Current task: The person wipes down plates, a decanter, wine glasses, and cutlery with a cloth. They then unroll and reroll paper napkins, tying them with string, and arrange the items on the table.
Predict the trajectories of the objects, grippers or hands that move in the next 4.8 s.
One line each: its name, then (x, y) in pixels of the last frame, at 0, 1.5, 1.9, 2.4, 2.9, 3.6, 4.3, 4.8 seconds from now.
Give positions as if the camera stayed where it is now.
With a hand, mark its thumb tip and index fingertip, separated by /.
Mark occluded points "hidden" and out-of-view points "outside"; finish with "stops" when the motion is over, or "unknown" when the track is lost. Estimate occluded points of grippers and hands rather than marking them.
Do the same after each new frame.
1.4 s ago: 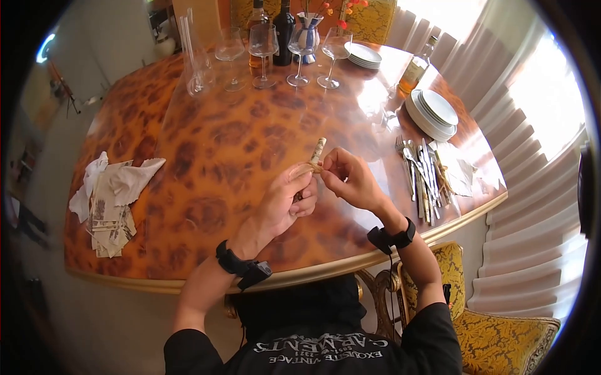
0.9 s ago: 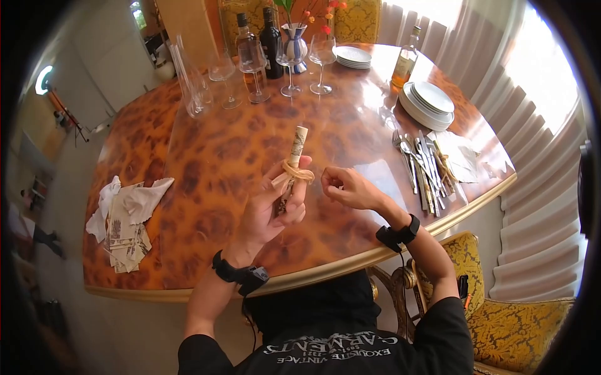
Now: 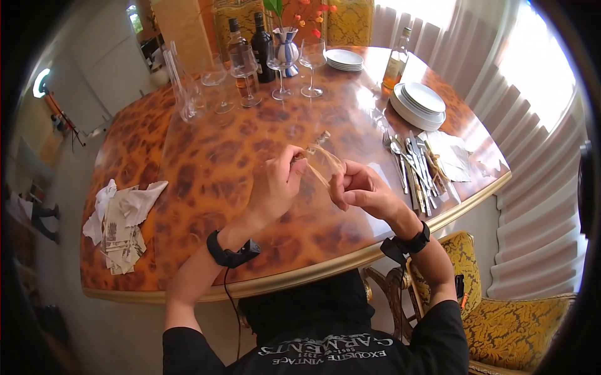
printed paper napkin roll: (309, 153) (273, 74) (285, 86) (338, 112) (315, 113) (309, 145) (311, 142) (291, 134)
tan raffia string: (321, 163) (353, 129) (338, 95) (337, 175) stops
left hand: (304, 158)/(301, 153) (271, 83)/(269, 80) (277, 88)/(286, 97) (327, 122)/(327, 131) (304, 121)/(305, 127) (306, 137)/(306, 150) (299, 138)/(293, 143) (266, 120)/(260, 127)
right hand: (351, 196)/(347, 186) (366, 86)/(365, 91) (379, 66)/(378, 65) (328, 120)/(334, 130) (305, 115)/(308, 120) (314, 135)/(308, 140) (308, 147)/(302, 140) (316, 140)/(309, 132)

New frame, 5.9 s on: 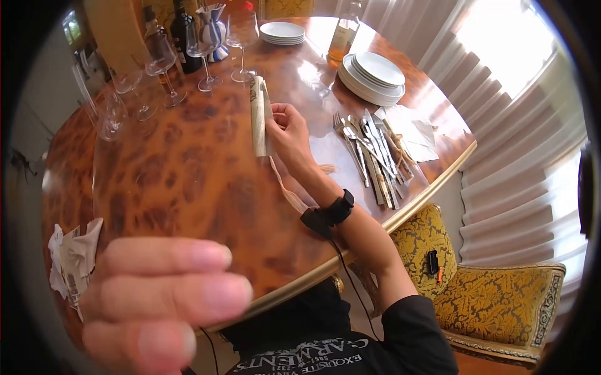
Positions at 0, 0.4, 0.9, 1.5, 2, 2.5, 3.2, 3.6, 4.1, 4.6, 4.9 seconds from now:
printed paper napkin roll: (259, 116) (272, 109) (368, 115) (465, 148) (432, 143) (437, 136) (426, 164) stops
printed paper napkin roll: hidden hidden hidden (382, 185) (382, 185) (382, 185) (382, 185) (382, 185) (382, 185) (398, 183) (402, 158)
tan raffia string: hidden hidden hidden hidden hidden hidden hidden hidden (381, 183) (397, 185) (396, 169)
left hand: outside/(196, 330) outside/(93, 336) (118, 372)/(107, 364) (145, 219)/(164, 233) (133, 225)/(136, 248) (137, 223)/(145, 234) (142, 222)/(145, 229) (141, 220)/(149, 227) (163, 232)/(169, 235) (177, 235)/(183, 237) (179, 233)/(186, 237)
right hand: (266, 116)/(266, 112) (264, 116)/(266, 109) (381, 118)/(376, 111) (472, 150)/(467, 142) (435, 143)/(430, 138) (440, 137)/(435, 128) (432, 151)/(432, 145) (400, 164)/(400, 159) (384, 202)/(396, 201) (417, 201)/(419, 210) (420, 186)/(416, 197)

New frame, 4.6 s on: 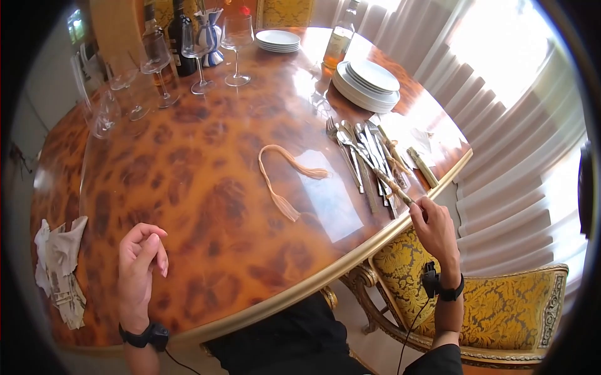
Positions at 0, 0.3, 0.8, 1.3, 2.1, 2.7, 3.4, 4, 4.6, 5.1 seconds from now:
printed paper napkin roll: (394, 187) (398, 161) (181, 183) (160, 206) (145, 217) (127, 211) (143, 227) (180, 219) (169, 208) (156, 211)
tan raffia string: (393, 188) (392, 171) (185, 194) (180, 217) (195, 184) (472, 50) (288, 73) (283, 111) stops
left hand: (155, 233)/(161, 237) (157, 232)/(164, 237) (143, 206)/(171, 185) (147, 201)/(165, 207) (122, 207)/(140, 215) (107, 201)/(121, 205) (125, 207)/(144, 213) (175, 204)/(184, 193) (157, 192)/(170, 189) (151, 203)/(151, 190)
right hand: (416, 205)/(418, 215) (419, 188)/(415, 201) (219, 185)/(226, 213) (172, 228)/(161, 205) (142, 168)/(147, 171) unknown

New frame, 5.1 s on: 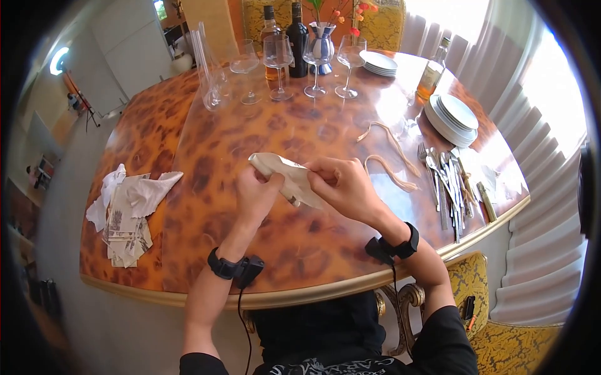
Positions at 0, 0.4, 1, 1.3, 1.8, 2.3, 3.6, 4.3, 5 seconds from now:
printed paper napkin roll: (289, 179) (298, 169) (313, 160) (343, 158) (380, 152) (507, 165) (482, 193) stops
printed paper napkin roll: (466, 184) (466, 184) (466, 184) (466, 184) (466, 184) (466, 184) (469, 151) (277, 158) (293, 174)
tan raffia string: (468, 192) (468, 192) (468, 192) (468, 192) (468, 192) (468, 192) (472, 164) (283, 155) (297, 173)
left hand: (278, 174)/(279, 163) (258, 168)/(261, 153) (264, 151)/(273, 155) (251, 147)/(276, 156) (272, 156)/(285, 165) (277, 162)/(287, 171) (280, 164)/(289, 174) (280, 161)/(291, 160) (292, 169)/(302, 175)
right hand: (315, 175)/(306, 170) (351, 162)/(345, 160) (362, 149)/(357, 152) (362, 149)/(353, 149) (386, 140)/(372, 136) (505, 144)/(502, 147) (472, 161)/(475, 163) (295, 173)/(296, 171) (307, 181)/(308, 176)

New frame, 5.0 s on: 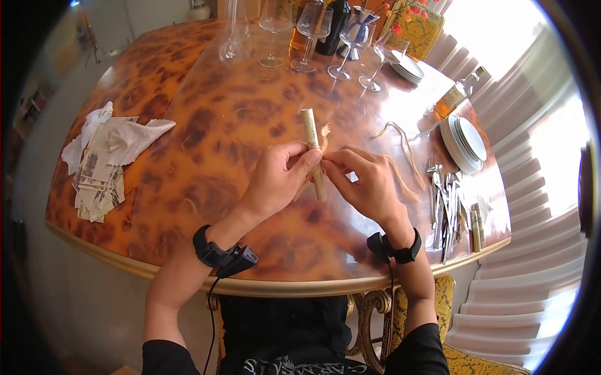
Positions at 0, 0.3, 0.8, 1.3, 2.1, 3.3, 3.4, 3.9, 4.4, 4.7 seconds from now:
printed paper napkin roll: (314, 155) (318, 157) (330, 165) (314, 169) (298, 158) (299, 157) (300, 159) (301, 164) (303, 165) (309, 172)
tan raffia string: (322, 155) (331, 152) (332, 151) (326, 162) (322, 157) (465, 156) (502, 165) (501, 187) (450, 108) (405, 139)
left hand: (319, 150)/(324, 158) (319, 152)/(328, 156) (331, 165)/(314, 125) (322, 173)/(322, 137) (309, 162)/(306, 132) (306, 162)/(308, 125) (306, 161)/(306, 119) (314, 159)/(314, 139) (313, 151)/(319, 162) (323, 157)/(329, 166)
right hand: (328, 167)/(331, 161) (334, 162)/(336, 159) (343, 153)/(342, 154) (340, 169)/(341, 172) (350, 147)/(339, 160) (509, 165)/(501, 157) (542, 174)/(531, 168) (535, 180)/(527, 176) (485, 119)/(475, 120) (424, 159)/(430, 143)

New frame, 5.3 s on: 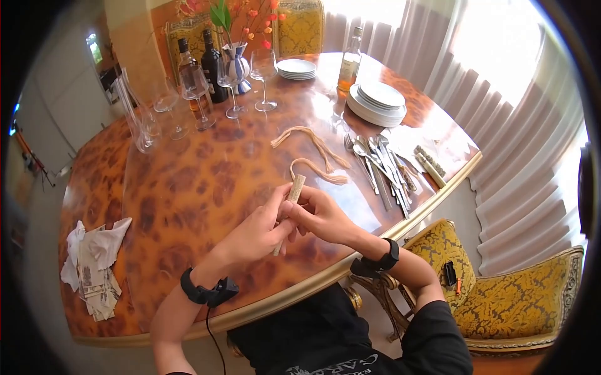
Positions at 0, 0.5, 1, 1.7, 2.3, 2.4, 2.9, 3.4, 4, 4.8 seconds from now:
printed paper napkin roll: (288, 214) (314, 214) (309, 202) (430, 143) (417, 161) stops
tan raffia string: (300, 161) (300, 161) (300, 161) (300, 161) (300, 161) (300, 161) (300, 161) (300, 161) (300, 161) (373, 113)
tan raffia string: (311, 134) (311, 134) (311, 134) (311, 134) (311, 134) (311, 134) (311, 134) (311, 134) (304, 141) (378, 107)
tan raffia string: (313, 134) (313, 134) (313, 134) (313, 134) (313, 134) (313, 134) (313, 134) (313, 134) (307, 142) (382, 106)
left hand: (297, 217)/(299, 188) (306, 214)/(302, 217) (279, 214)/(274, 221) (322, 351)/(328, 329) (316, 358)/(317, 330) (311, 355)/(311, 330) (269, 329)/(257, 334) (259, 326)/(257, 324) (235, 361)/(235, 359) (188, 200)/(185, 211)
right hand: (285, 206)/(282, 210) (314, 209)/(310, 203) (333, 200)/(323, 193) (432, 147)/(428, 142) (429, 150)/(432, 144) (426, 149)/(426, 144) (330, 193)/(346, 207) (327, 172)/(334, 165) (316, 152)/(326, 152) (396, 110)/(397, 121)

